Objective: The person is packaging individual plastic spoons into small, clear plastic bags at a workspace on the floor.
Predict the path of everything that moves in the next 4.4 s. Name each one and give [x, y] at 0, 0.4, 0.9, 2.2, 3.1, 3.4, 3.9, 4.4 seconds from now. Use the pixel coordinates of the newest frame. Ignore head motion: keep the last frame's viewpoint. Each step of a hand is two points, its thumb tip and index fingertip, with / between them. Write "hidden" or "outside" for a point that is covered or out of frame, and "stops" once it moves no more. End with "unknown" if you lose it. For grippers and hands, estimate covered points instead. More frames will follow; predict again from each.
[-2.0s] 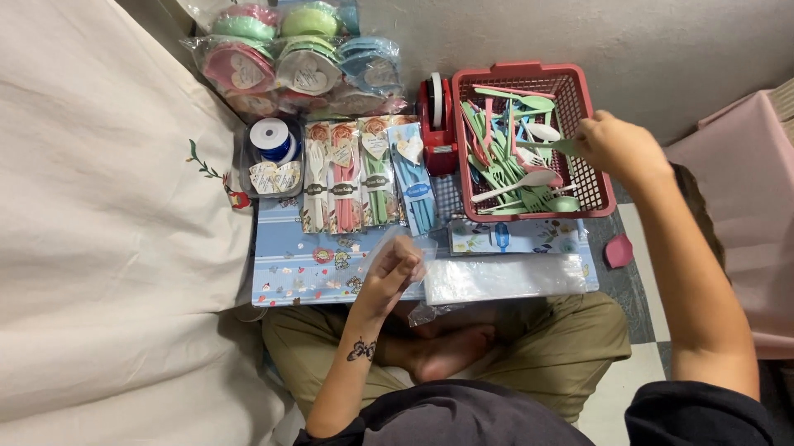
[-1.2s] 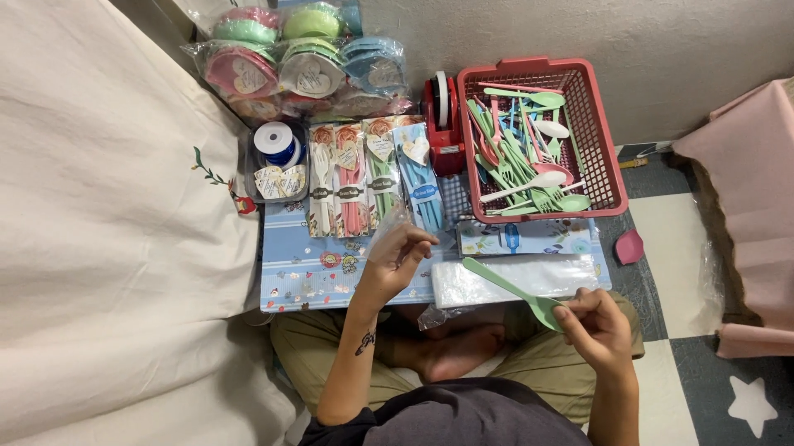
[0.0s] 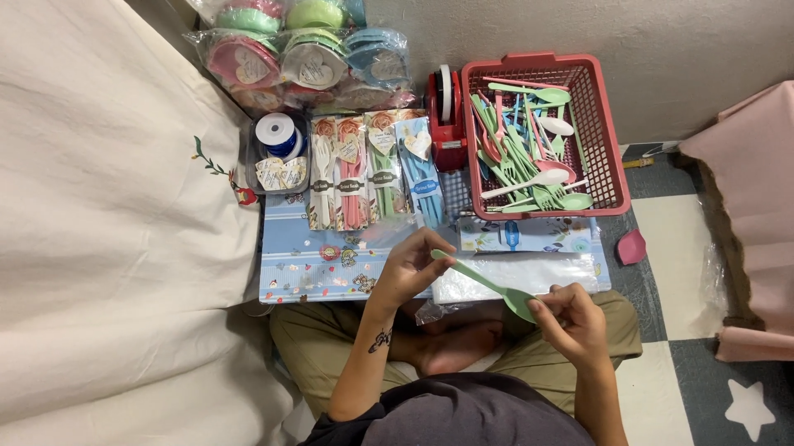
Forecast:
clear plastic bag: [390, 229] [383, 229] [383, 240] [398, 238] [404, 235] [400, 238] [400, 239] [413, 244]
green plastic spoon: [489, 285] [492, 284] [529, 187] stops
blue floral card: [524, 234] [524, 234] [524, 234] [524, 235] [503, 286] [500, 289] [504, 287] [494, 281]
left hand: [451, 260]/[450, 254] [438, 258]/[438, 252] [428, 259]/[421, 270] [446, 266]/[438, 274] [444, 254]/[433, 262] [438, 253]/[424, 263] [447, 263]/[438, 268] [467, 270]/[455, 253]
right hand: [534, 307]/[543, 308] [540, 299]/[545, 295] [538, 245]/[544, 219] [517, 255]/[510, 223] [510, 313]/[509, 278] [496, 315]/[490, 289] [506, 304]/[508, 299] [497, 303]/[502, 283]

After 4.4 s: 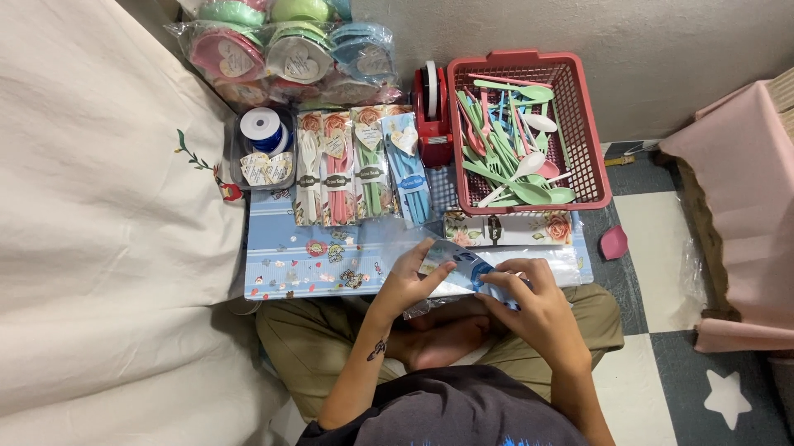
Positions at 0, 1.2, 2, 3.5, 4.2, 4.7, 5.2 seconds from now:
clear plastic bag: [399, 239] [418, 251] [416, 285] [432, 271] [406, 256] [405, 251] [409, 259]
blue floral card: [478, 273] [456, 293] [431, 305] [437, 273] [409, 254] [403, 250] [407, 258]
left hand: [453, 265]/[441, 248] [462, 286]/[456, 263] [412, 246]/[424, 222] [433, 261]/[442, 225] [412, 247]/[417, 220] [449, 269]/[461, 245] [398, 248]/[407, 223]
right hand: [482, 296]/[486, 276] [450, 326]/[457, 260] [454, 343]/[448, 336] [472, 296]/[474, 276] [479, 301]/[476, 274] [471, 297]/[472, 285] [477, 296]/[477, 286]

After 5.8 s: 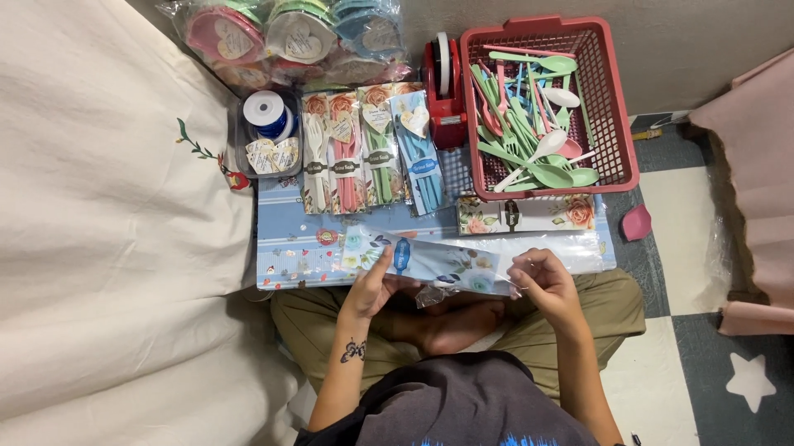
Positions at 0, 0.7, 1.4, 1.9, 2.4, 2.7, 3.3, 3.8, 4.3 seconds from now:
clear plastic bag: [428, 263] [405, 264] [406, 263] [395, 267] [402, 272] [398, 220] [395, 230] [390, 232] [429, 279]
green plastic spoon: [528, 166] [531, 165] [574, 112] [550, 133] [529, 278] [536, 277] [550, 278] [603, 240] [543, 227]
blue floral card: [421, 261] [397, 257] [398, 254] [385, 258] [395, 260] [393, 219] [391, 229] [386, 232] [427, 279]
left hand: [386, 252]/[413, 249] [377, 230]/[378, 240] [378, 231]/[359, 240] [348, 221]/[369, 221] [360, 214]/[376, 217] [343, 212]/[381, 221] [343, 234]/[375, 231] [340, 244]/[367, 232] [346, 307]/[370, 266]
right hand: [516, 274]/[516, 262] [547, 176]/[550, 156] [599, 117]/[591, 113] [566, 143]/[560, 155] [556, 288]/[581, 313] [568, 299]/[590, 328] [580, 300]/[597, 329] [580, 281]/[566, 301] [530, 265]/[512, 281]

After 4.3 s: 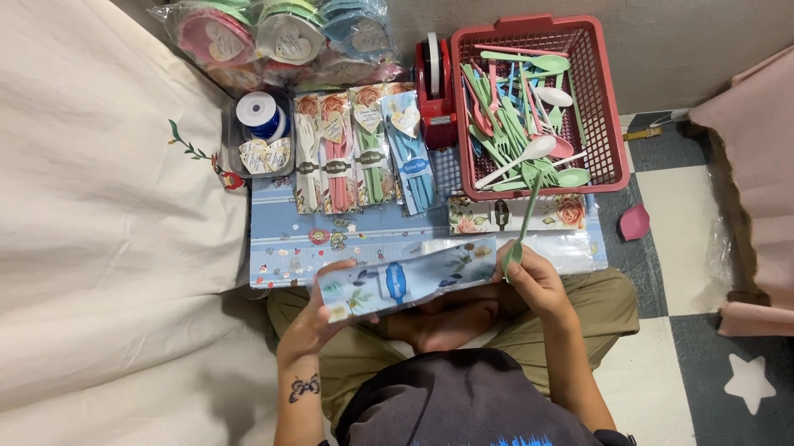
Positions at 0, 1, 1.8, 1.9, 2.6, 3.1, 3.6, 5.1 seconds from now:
clear plastic bag: [409, 279] [408, 326] [425, 284] [427, 285] [426, 334] [413, 322] [423, 290] [441, 290]
green plastic spoon: [525, 227] [413, 277] [545, 280] [525, 272] [518, 255] [511, 263] [467, 271] [490, 291]
blue floral card: [407, 279] [403, 335] hidden hidden [416, 340] [403, 326] hidden [439, 290]
left hand: [325, 306]/[352, 265] [430, 294]/[443, 285] [429, 295]/[419, 301] [434, 294]/[418, 302] [445, 287]/[450, 292] [444, 280]/[449, 278] [456, 271]/[461, 265] [424, 296]/[437, 322]
right hand: [510, 264]/[494, 280] [454, 286]/[460, 297] [600, 266]/[601, 266] [582, 260]/[579, 254] [563, 235]/[551, 233] [558, 231]/[542, 236] [485, 264]/[468, 257] [507, 289]/[517, 269]

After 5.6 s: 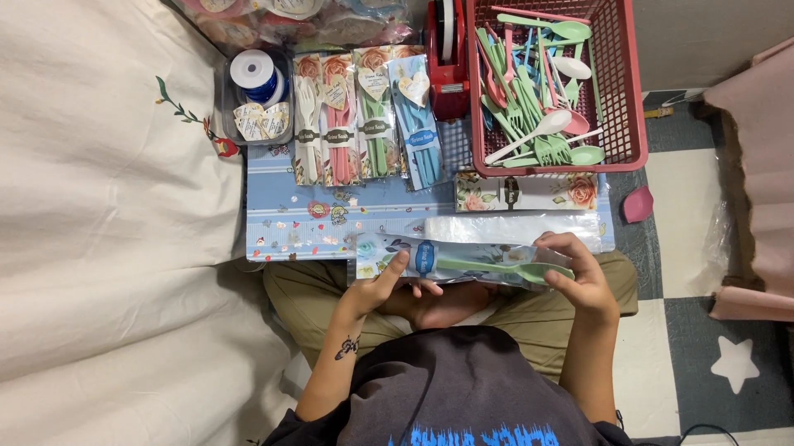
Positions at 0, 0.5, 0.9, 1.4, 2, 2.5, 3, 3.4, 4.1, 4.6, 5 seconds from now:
clear plastic bag: [447, 261] [449, 263] [439, 255] [441, 253] [439, 258] [440, 258] [427, 250] [396, 222] [397, 225] [394, 224] [389, 217]
green plastic spoon: [502, 269] [486, 263] [476, 261] [466, 253] [442, 262] [424, 262] [401, 244] [376, 223] stops
blue floral card: [440, 260] [447, 263] [436, 254] [436, 251] [433, 255] [436, 257] [417, 245] [389, 221] [390, 224] [387, 223] [384, 217]
green plastic fork: hidden hidden hidden hidden hidden hidden hidden hidden [537, 99] [540, 83] [496, 335]
left hand: [423, 259]/[436, 291] [446, 279]/[446, 296] [432, 261]/[436, 284] [426, 237]/[435, 266] [425, 244]/[437, 270] [418, 253]/[422, 254] [373, 224]/[396, 230] [352, 215]/[374, 218] [354, 216]/[376, 216] [352, 218]/[374, 218] [353, 215]/[370, 213]
right hand: [546, 271]/[540, 245] [509, 263]/[524, 251] [529, 273]/[524, 253] [525, 256]/[522, 244] [502, 272]/[503, 255] [486, 274]/[489, 245] [518, 263]/[513, 263] [552, 144]/[551, 127] [527, 124]/[533, 98] [537, 91]/[544, 75] [503, 325]/[490, 316]

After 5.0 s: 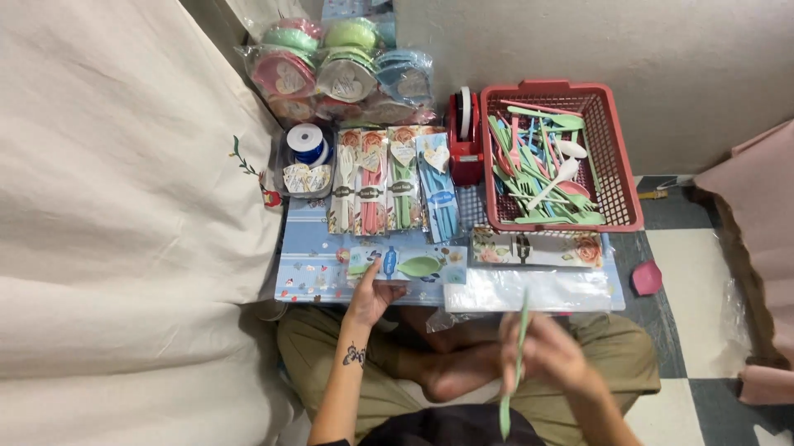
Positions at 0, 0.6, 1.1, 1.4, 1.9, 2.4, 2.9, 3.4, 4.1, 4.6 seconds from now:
clear plastic bag: [412, 264] [418, 257] [429, 255] [437, 268] [442, 279] [443, 281] [443, 280] [442, 285] [441, 290] [442, 300]
green plastic spoon: [398, 268] [406, 261] [412, 257] [425, 267] [430, 275] [429, 277] [426, 275] [424, 278] stops
blue floral card: [407, 264] [415, 257] [425, 254] [432, 265] [441, 277] [441, 278] [440, 278] [438, 283] [436, 286] [436, 292]
green plastic fork: [515, 359] [556, 295] [530, 305] [506, 301] [472, 294] [462, 291] [455, 288] [445, 289] [446, 293] [445, 297]
left hand: [380, 260]/[394, 261] [389, 251]/[399, 254] [396, 247]/[398, 254] [411, 257]/[423, 262] [413, 256]/[427, 280] [418, 260]/[429, 278] [417, 261]/[418, 282] [415, 254]/[431, 264] [414, 254]/[425, 268] [418, 254]/[425, 270]
right hand: [522, 348]/[509, 342] [562, 339]/[563, 317] [552, 340]/[549, 321] [543, 329]/[539, 312] [512, 315]/[511, 311] [511, 305]/[503, 295] [503, 308]/[528, 302] [493, 312]/[511, 301] [487, 318]/[483, 304] [480, 326]/[474, 308]

